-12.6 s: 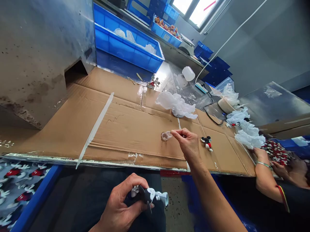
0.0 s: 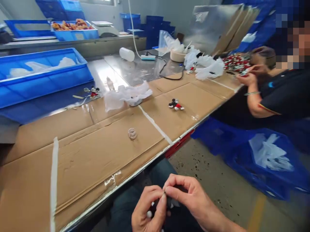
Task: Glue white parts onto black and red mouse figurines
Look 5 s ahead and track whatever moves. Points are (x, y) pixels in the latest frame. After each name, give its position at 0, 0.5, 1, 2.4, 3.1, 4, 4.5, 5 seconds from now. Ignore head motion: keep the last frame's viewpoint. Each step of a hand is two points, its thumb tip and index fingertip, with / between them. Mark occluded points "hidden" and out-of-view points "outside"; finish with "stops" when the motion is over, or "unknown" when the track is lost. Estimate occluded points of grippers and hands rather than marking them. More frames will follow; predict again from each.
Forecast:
black, red and white mouse figurine: (162, 204) (150, 203) (141, 204) hidden (132, 208) (133, 210) (136, 213) (134, 213)
left hand: (164, 196)/(165, 198) (158, 205)/(148, 197) (146, 204)/(136, 196) unknown
right hand: (163, 186)/(166, 195) (159, 179)/(163, 188) (147, 186)/(150, 198) (130, 127)/(134, 132) (129, 128)/(133, 133) (140, 199)/(142, 211) stops

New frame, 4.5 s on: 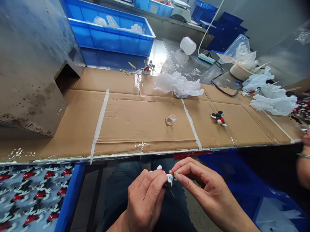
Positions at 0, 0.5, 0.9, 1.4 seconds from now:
left hand: (160, 181)/(169, 177) (159, 181)/(168, 176) (161, 181)/(168, 175) (166, 184)/(169, 179)
right hand: (178, 172)/(177, 182) (175, 173)/(174, 182) (175, 173)/(174, 183) (173, 172)/(170, 178)

